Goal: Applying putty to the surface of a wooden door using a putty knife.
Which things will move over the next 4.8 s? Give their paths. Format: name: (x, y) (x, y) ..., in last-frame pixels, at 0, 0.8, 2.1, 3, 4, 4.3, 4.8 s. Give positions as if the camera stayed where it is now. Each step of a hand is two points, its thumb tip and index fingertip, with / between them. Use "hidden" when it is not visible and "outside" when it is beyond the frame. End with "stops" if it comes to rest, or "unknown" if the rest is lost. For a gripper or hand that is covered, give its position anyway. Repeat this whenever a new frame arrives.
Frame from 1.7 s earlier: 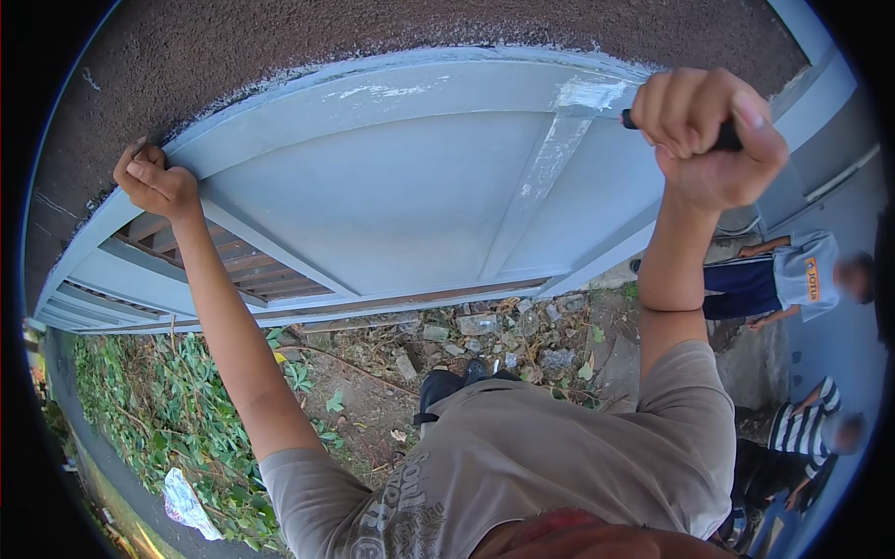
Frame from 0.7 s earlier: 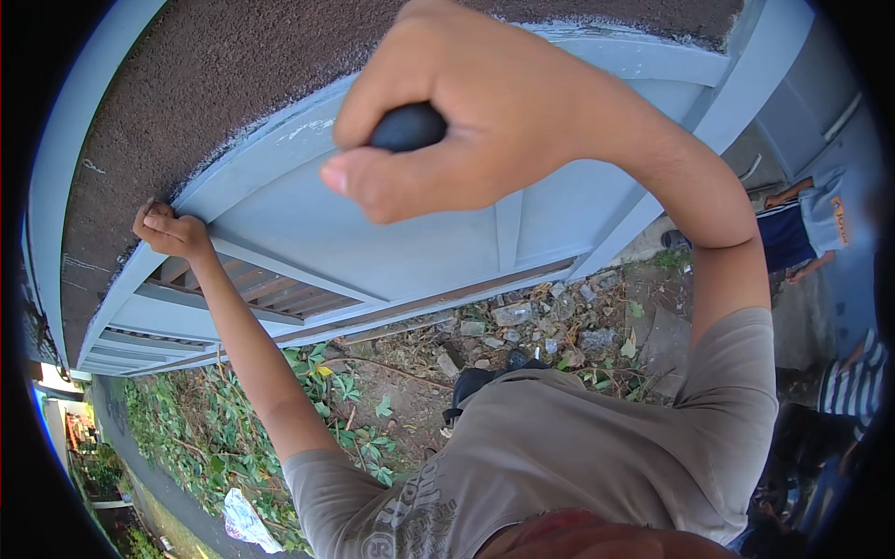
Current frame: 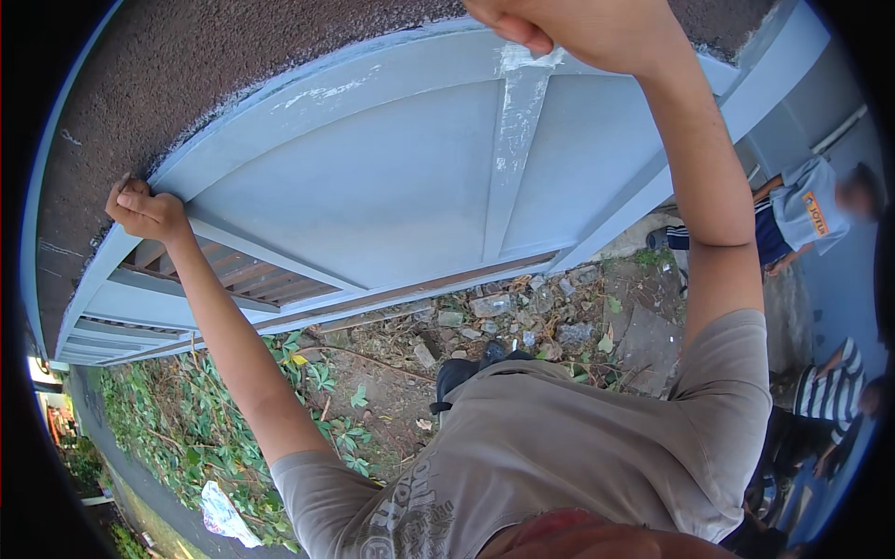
putty knife with black and orange handle: hidden hidden (605, 90) (627, 35) (588, 297) (506, 293) (549, 124)
left hand: (120, 197)/(125, 179) (122, 202)/(126, 184) (124, 202)/(128, 183) (121, 205)/(126, 187) (117, 218)/(124, 198) (118, 219)/(129, 192) (123, 227)/(135, 192)
right hand: outside/(497, 26) (329, 5)/(392, 38) (595, 23)/(612, 87) outside/(718, 25) (582, 324)/(580, 310) (495, 309)/(498, 307) (532, 142)/(557, 125)

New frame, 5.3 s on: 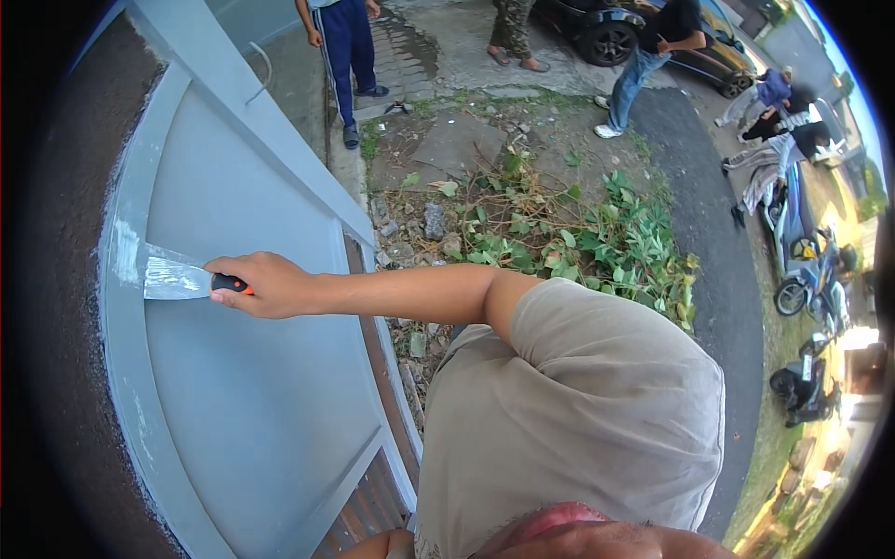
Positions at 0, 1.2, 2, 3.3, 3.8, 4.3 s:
putty knife with black and orange handle: (208, 281) (182, 274) (192, 293) (183, 262) (171, 260) (185, 252)
right hand: (220, 297)/(213, 271) (198, 294)/(169, 255) (198, 300)/(177, 266) (193, 285)/(176, 251) (179, 279)/(164, 244) (193, 273)/(174, 236)

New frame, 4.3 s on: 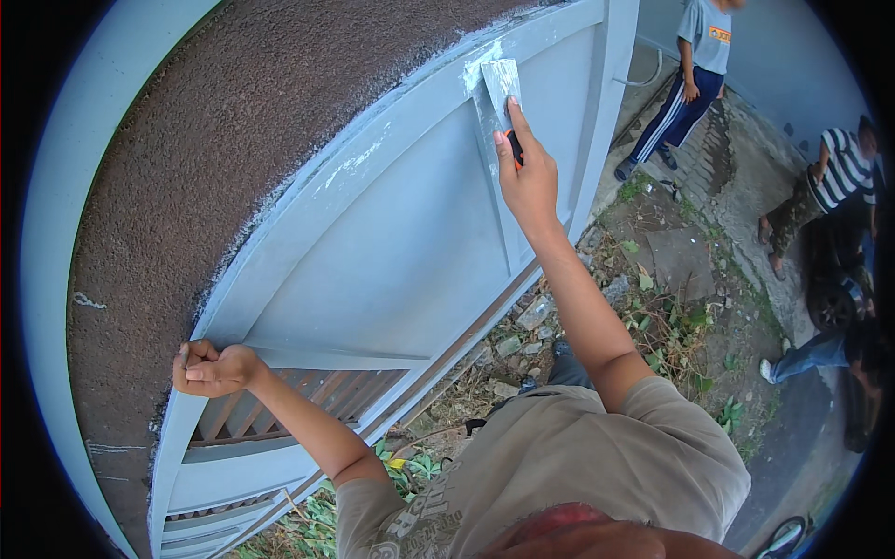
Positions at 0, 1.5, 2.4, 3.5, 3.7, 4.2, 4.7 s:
putty knife with black and orange handle: (509, 120) (500, 122) (510, 106) (512, 118) (521, 115) (503, 83) (537, 151)
right hand: (499, 138)/(514, 102) (495, 141)/(502, 109) (512, 131)/(511, 94) (514, 139)/(516, 103) (517, 134)/(519, 97) (508, 111)/(508, 72) (559, 187)/(559, 120)

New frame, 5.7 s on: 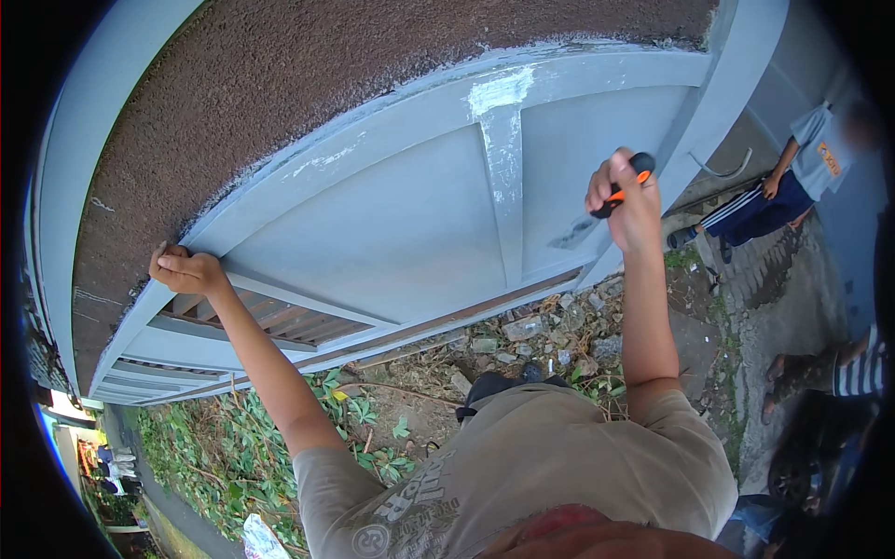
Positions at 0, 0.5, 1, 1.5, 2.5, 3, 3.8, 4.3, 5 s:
putty knife with black and orange handle: (601, 210) (626, 88) (638, 122) (652, 139) (637, 132) (596, 207) (608, 430) (569, 441) (568, 426)
left hand: (160, 261)/(164, 247) (159, 264)/(164, 252) (155, 268)/(160, 254) (156, 267)/(161, 253) (155, 268)/(162, 254) (157, 269)/(161, 255) (202, 289)/(208, 277) (232, 307)/(264, 244) (239, 304)/(286, 262)
right hand: (626, 156)/(614, 176) (731, 85)/(701, 85) (748, 143)/(711, 132) (741, 155)/(708, 139) (749, 166)/(710, 153) (630, 184)/(605, 186) (602, 424)/(600, 433) (561, 437)/(561, 443) (558, 419)/(566, 427)

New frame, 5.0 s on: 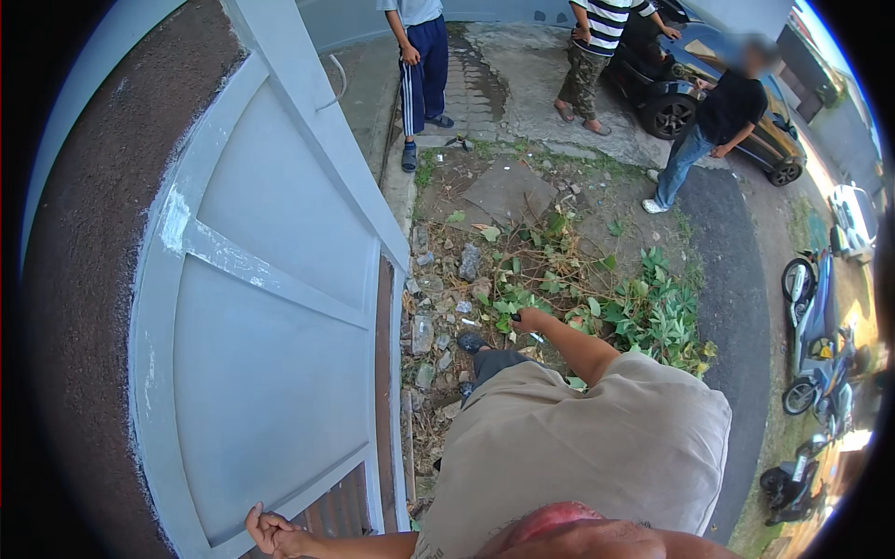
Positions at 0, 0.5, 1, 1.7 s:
putty knife with black and orange handle: (516, 317) (408, 248) (390, 258) (195, 161)
left hand: outside/(248, 505) outside/(234, 548) outside/(211, 546) outside/(215, 553)
right hand: (506, 325)/(517, 320) (435, 272)/(433, 258) (355, 214)/(352, 233) (228, 63)/(219, 96)

